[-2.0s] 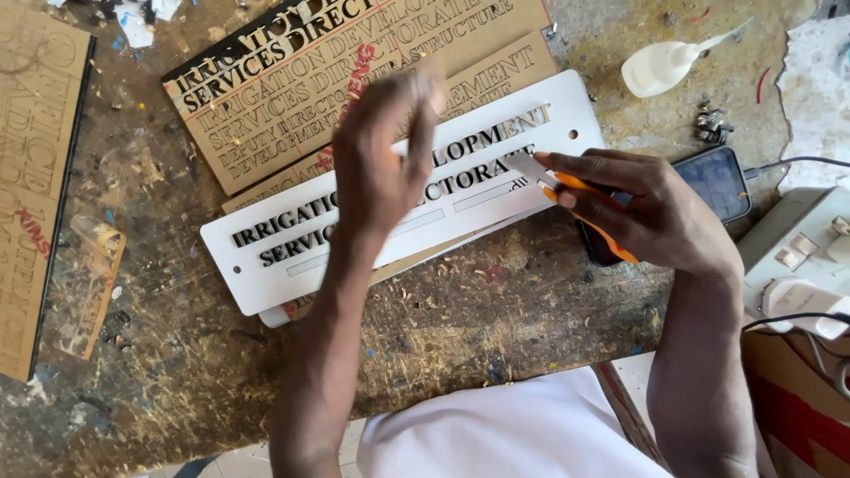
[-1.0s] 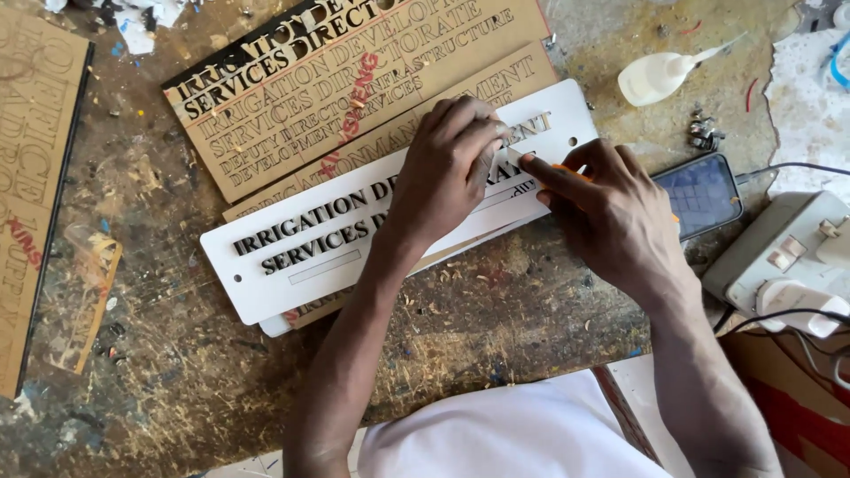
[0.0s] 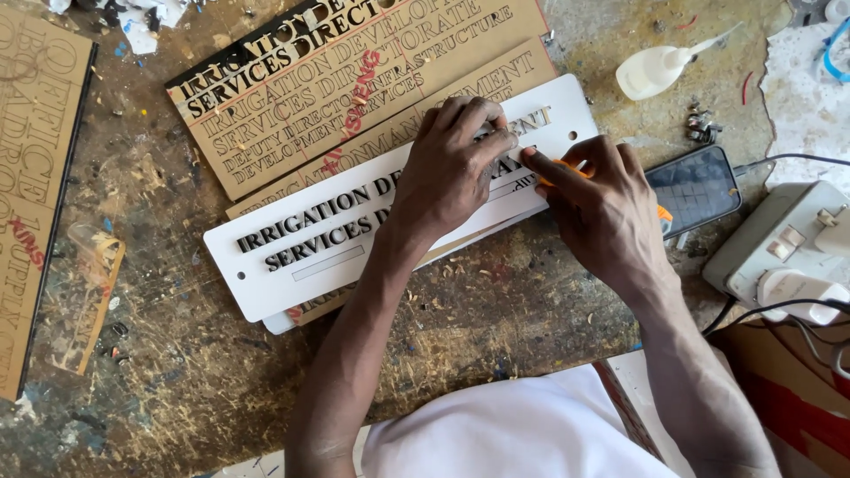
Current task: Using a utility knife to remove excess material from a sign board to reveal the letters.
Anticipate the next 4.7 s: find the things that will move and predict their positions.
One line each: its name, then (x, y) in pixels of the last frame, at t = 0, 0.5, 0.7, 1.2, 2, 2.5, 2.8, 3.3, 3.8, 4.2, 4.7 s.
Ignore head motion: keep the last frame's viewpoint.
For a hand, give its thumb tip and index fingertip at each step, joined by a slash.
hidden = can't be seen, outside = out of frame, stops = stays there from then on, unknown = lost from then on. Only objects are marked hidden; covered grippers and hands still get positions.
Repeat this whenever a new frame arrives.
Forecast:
orange utility knife: (584, 178) (590, 180) (591, 179) (589, 178) (588, 177) (587, 184) (595, 186) (558, 201) (556, 198) (555, 199) (579, 173)
left hand: (491, 152)/(511, 141) (485, 152)/(515, 116) (486, 157)/(513, 120) (488, 151)/(515, 125) (504, 136)/(513, 132) (499, 119)/(518, 120) (492, 84)/(523, 71) (496, 105)/(508, 95) (496, 141)/(525, 122) (489, 146)/(524, 126) (497, 121)/(532, 100)
right hand: (547, 187)/(527, 150) (559, 193)/(533, 153) (558, 191)/(530, 155) (555, 190)/(529, 153) (546, 182)/(538, 145) (566, 179)/(551, 134) (576, 186)/(563, 140) (531, 204)/(528, 155) (532, 202)/(529, 153) (533, 200)/(532, 152) (553, 173)/(549, 127)

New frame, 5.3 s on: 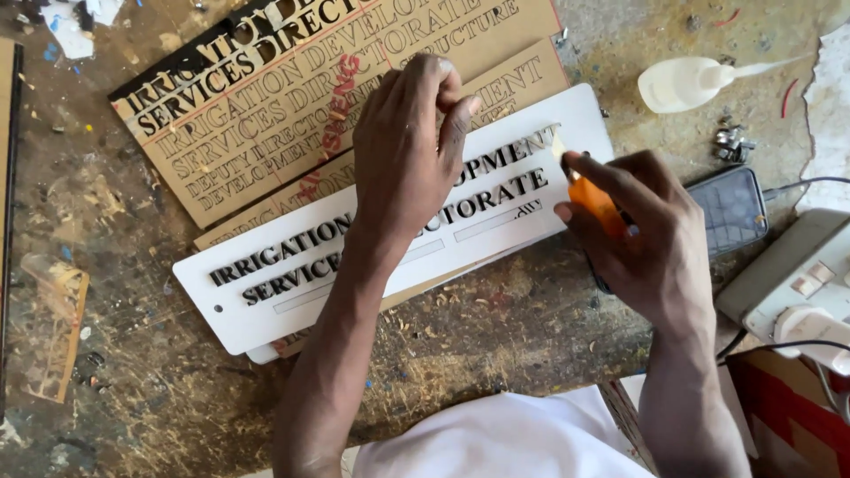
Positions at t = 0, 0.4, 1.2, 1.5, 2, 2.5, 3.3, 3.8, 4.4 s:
orange utility knife: (595, 206) (553, 238) (543, 232) (540, 235) (585, 226) (576, 242) (560, 238) (539, 225) (538, 225)
left hand: (474, 94)/(458, 107) (477, 137)/(500, 121) (482, 159)/(517, 143) (486, 156)/(522, 146) (486, 136)/(503, 104) (482, 178)/(517, 154) (484, 178)/(502, 123) (486, 179)/(503, 128) (478, 183)/(514, 136)
right hand: (561, 212)/(570, 160) (523, 247)/(528, 192) (520, 230)/(523, 180) (517, 229)/(523, 181) (561, 220)/(574, 174) (551, 238)/(558, 193) (533, 234)/(538, 187) (512, 225)/(519, 181) (514, 217)/(520, 181)

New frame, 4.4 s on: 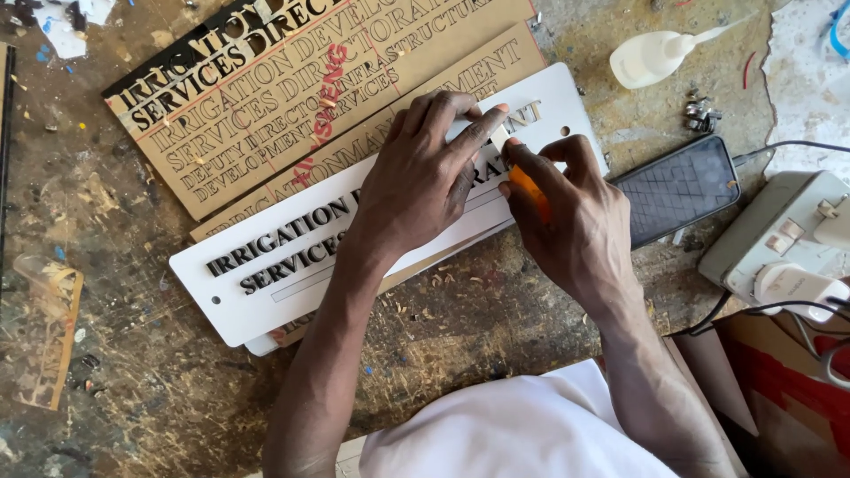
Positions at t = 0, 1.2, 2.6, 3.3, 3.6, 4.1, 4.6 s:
orange utility knife: (530, 193) (557, 183) (590, 180) (568, 212) (545, 219) (550, 193) (558, 198)
white sign board with black letters: (388, 204) (388, 204) (388, 204) (329, 222) (318, 232) stops
left hand: (470, 154)/(502, 106) (498, 127)/(498, 115) (413, 37)/outside (463, 202)/(443, 142) (457, 192)/(448, 153) (455, 177)/(459, 145) (451, 179)/(464, 160)
right hand: (506, 186)/(510, 151) (534, 179)/(535, 136) (567, 178)/(564, 140) (569, 196)/(548, 159) (526, 221)/(500, 184) (526, 212)/(492, 179) (536, 220)/(500, 184)

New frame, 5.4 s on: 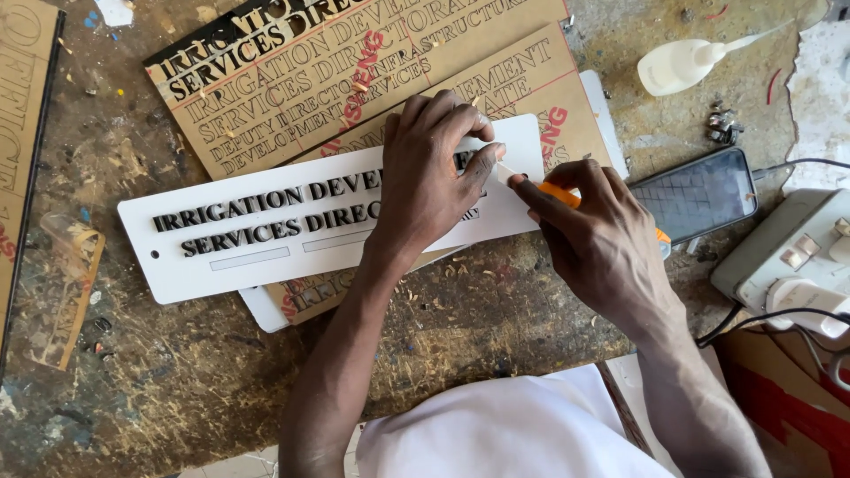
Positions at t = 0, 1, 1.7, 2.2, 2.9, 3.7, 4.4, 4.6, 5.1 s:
orange utility knife: (574, 203) (572, 209) (573, 183) (556, 210) (529, 211) (549, 213) (542, 217) (527, 215) (523, 214)
left hand: (500, 152)/(481, 149) (481, 174)/(497, 162) (489, 159)/(495, 150) (470, 134)/(475, 131) (475, 147)/(491, 137) (477, 151)/(514, 110) (481, 150)/(505, 138) (475, 151)/(503, 136) (477, 147)/(498, 150)
right hand: (543, 214)/(514, 178) (540, 211)/(519, 177) (551, 193)/(523, 158) (532, 209)/(521, 168) (505, 210)/(507, 169) (523, 200)/(531, 161) (515, 212)/(517, 175) (505, 207)/(507, 172) (500, 205)/(510, 169)

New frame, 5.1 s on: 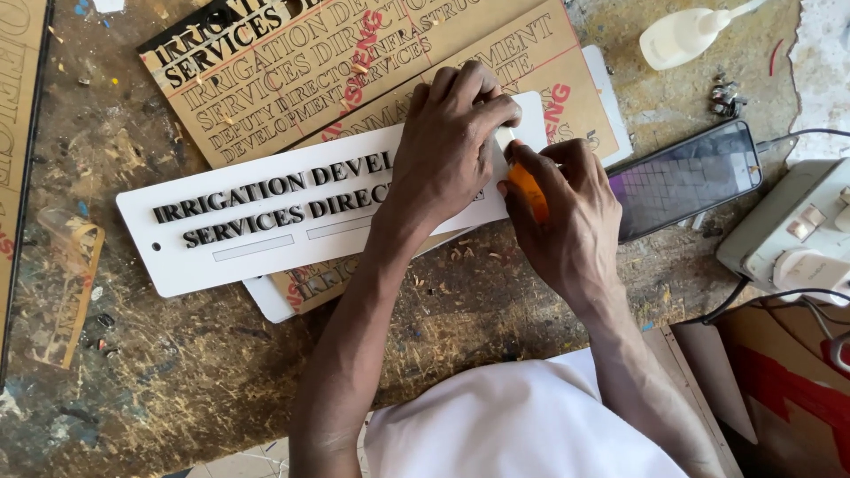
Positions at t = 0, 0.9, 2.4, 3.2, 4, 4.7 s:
orange utility knife: (530, 193) (556, 211) (556, 186) (544, 199) (545, 209) (563, 213)
left hand: (482, 126)/(504, 127) (472, 121)/(494, 105) (481, 100)/(489, 95) (473, 137)/(486, 127) (480, 156)/(492, 138) (530, 145)/(509, 74)
right hand: (507, 185)/(516, 147) (548, 176)/(545, 144) (558, 221)/(564, 148) (542, 212)/(552, 156) (548, 237)/(548, 176) (568, 243)/(581, 182)

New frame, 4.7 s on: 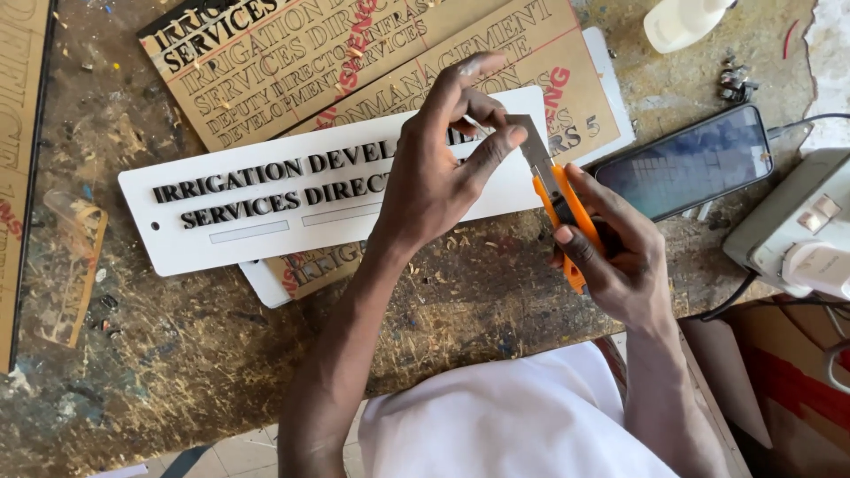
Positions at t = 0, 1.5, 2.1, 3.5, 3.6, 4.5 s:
orange utility knife: (556, 203) (540, 207) stops
left hand: (519, 132)/(498, 58) (464, 137)/(475, 131) (473, 140)/(480, 133) (462, 149)/(484, 137) stops
right hand: (560, 234)/(575, 171) (535, 236)/(540, 192) (544, 237)/(542, 192) (550, 242)/(532, 196) (549, 240)/(533, 196) (558, 241)/(529, 193)

